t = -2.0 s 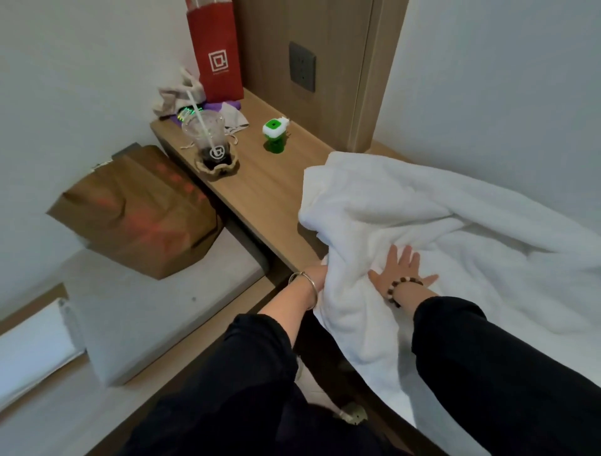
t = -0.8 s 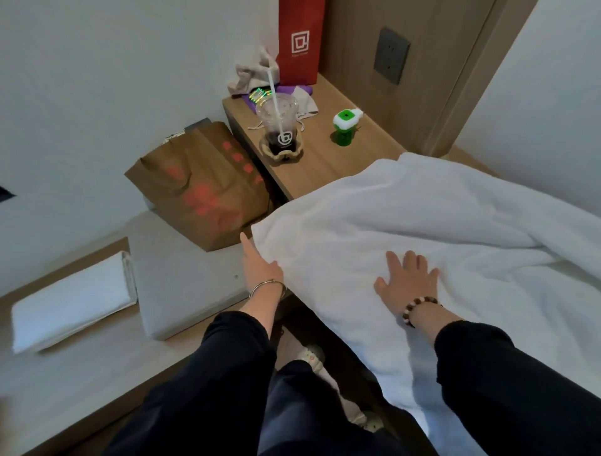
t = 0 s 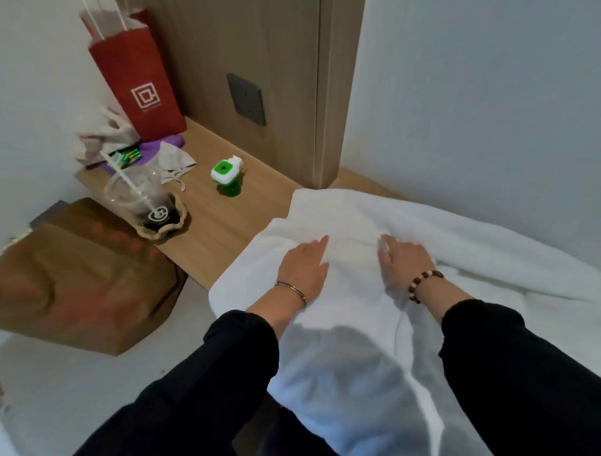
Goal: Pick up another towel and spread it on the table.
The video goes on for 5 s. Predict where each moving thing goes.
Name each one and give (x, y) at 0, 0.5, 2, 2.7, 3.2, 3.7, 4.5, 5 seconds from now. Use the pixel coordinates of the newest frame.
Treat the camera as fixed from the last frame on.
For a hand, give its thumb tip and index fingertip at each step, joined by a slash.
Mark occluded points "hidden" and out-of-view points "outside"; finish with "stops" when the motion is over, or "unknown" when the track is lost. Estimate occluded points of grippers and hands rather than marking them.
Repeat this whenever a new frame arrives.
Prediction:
large white bath towel: (427, 315) (431, 326) (413, 340) (441, 365) (443, 357) (453, 374) (426, 312) (418, 310)
left hand: (324, 260)/(324, 238) (312, 238)/(298, 217) (489, 347)/(514, 325) (430, 306)/(463, 294) (454, 294)/(478, 284) (445, 329)/(465, 307) (353, 249)/(357, 225) (341, 238)/(344, 215)
right hand: (384, 248)/(384, 244) (376, 241)/(384, 223) (571, 398)/(574, 390) (577, 362)/(558, 373) (527, 328)/(546, 314) (537, 346)/(558, 316) (386, 250)/(398, 230) (379, 238)/(386, 218)

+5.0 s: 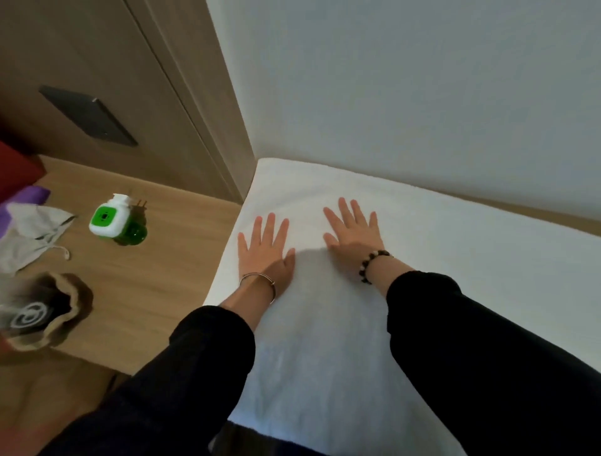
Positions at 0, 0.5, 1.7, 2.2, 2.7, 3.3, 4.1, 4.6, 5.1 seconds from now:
large white bath towel: (394, 296) (449, 329) (484, 393) (484, 393) (448, 327) (416, 294) stops
left hand: (288, 245)/(282, 217) (441, 303)/(435, 268) (480, 400)/(463, 357) (575, 349)/(558, 307) (591, 325)/(587, 287) (598, 305)/(587, 267) (587, 319)/(564, 297) outside (600, 414)/(589, 368)
right hand: (328, 232)/(328, 204) (489, 295)/(496, 265) (566, 386)/(568, 345) outside outside outside outside outside outside

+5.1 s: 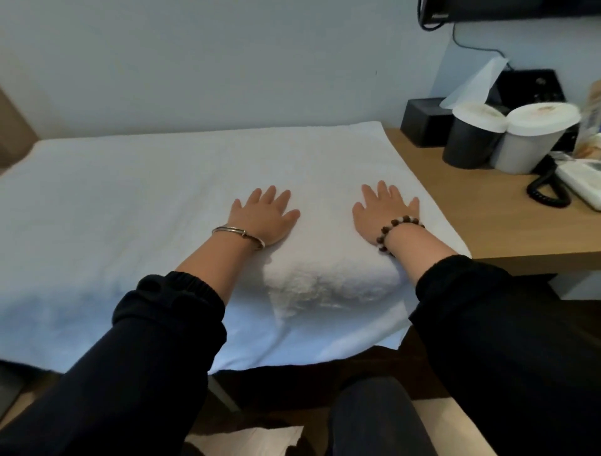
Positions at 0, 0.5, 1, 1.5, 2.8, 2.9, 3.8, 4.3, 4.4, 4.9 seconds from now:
large white bath towel: (216, 230) (216, 230) (216, 230) (216, 230) (171, 243) (192, 237) (261, 237) (242, 234) (240, 230) (260, 232)
left hand: (293, 208)/(287, 188) (165, 227)/(164, 207) (20, 249)/(21, 229) outside outside outside (68, 214)/(73, 202) (69, 213)/(72, 199) (66, 213)/(72, 198) (83, 220)/(87, 198)
right hand: (360, 202)/(368, 184) (217, 211)/(231, 191) (105, 229)/(119, 204) (73, 236)/(83, 212) (73, 225)/(95, 208) (92, 190)/(97, 201) (148, 186)/(168, 191) (117, 180)/(139, 181) (115, 176)/(136, 182) (196, 196)/(205, 194)

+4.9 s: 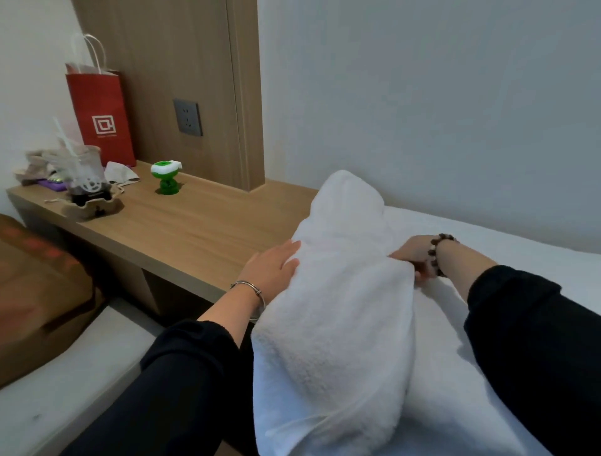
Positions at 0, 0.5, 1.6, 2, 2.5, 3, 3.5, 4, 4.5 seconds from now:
large white bath towel: (408, 315) (395, 312) (406, 314) (408, 318) (433, 347) (442, 370) (457, 382) (483, 392) (464, 374)
left hand: (294, 258)/(299, 239) (296, 262)/(304, 243) (298, 261)/(306, 247) (297, 262)/(304, 248) (268, 281)/(278, 265) (380, 427)/(359, 403) (316, 292)/(321, 276) (334, 277)/(321, 284) (318, 292)/(315, 284)
right hand: (387, 270)/(399, 273) (379, 205)/(380, 220) (404, 213)/(402, 230) (397, 216)/(399, 231) (386, 304)/(374, 297) (396, 314)/(383, 278) (392, 298)/(385, 295) (473, 330)/(484, 332) (430, 293)/(435, 260)

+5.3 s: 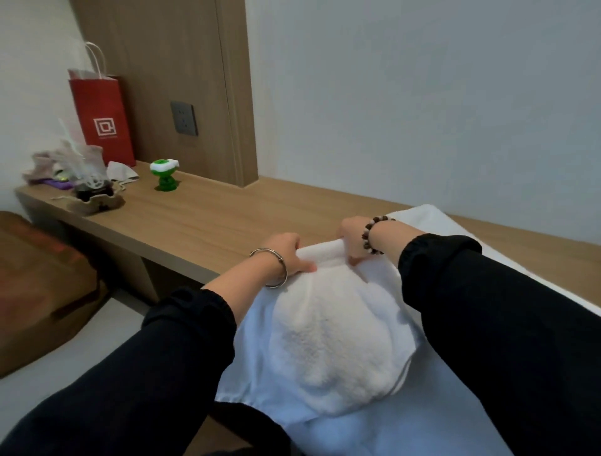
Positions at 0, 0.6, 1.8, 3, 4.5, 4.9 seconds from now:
large white bath towel: (399, 338) (388, 354) (356, 261) (385, 310) (367, 241) (366, 242)
left hand: (314, 266)/(298, 254) (267, 325)/(263, 314) (322, 202)/(324, 202) (243, 280)/(263, 273) (247, 221)/(241, 195) (236, 208)/(234, 216)
right hand: (354, 262)/(360, 255) (397, 204)/(390, 203) (423, 212)/(428, 206) (498, 299)/(483, 286) (317, 239)/(319, 203) (315, 240)/(327, 223)

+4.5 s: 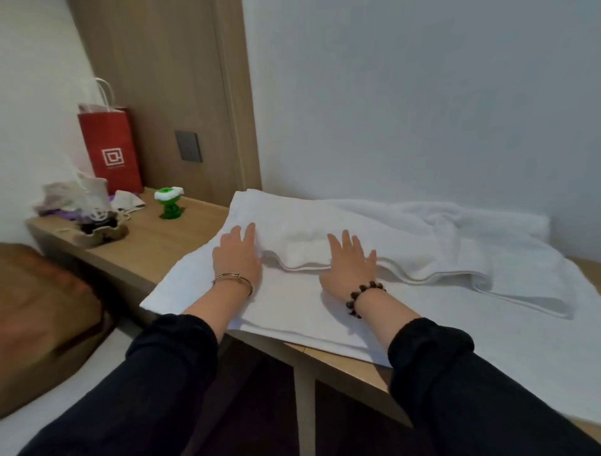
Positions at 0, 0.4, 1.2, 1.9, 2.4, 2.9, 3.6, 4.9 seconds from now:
large white bath towel: (385, 273) (384, 274) (381, 271) (380, 290) (375, 293) (388, 295) stops
left hand: (257, 252)/(251, 225) (245, 239)/(243, 246) (251, 237)/(255, 236) (180, 280)/(180, 282) (170, 316)/(163, 311) (332, 314)/(324, 292) (347, 301)/(335, 276) (453, 332)/(459, 306)
right hand: (331, 270)/(332, 232) (328, 272)/(341, 252) (354, 270)/(355, 254) (336, 323)/(330, 316) (332, 320)/(326, 289) (402, 313)/(385, 301) (567, 324)/(537, 314) outside

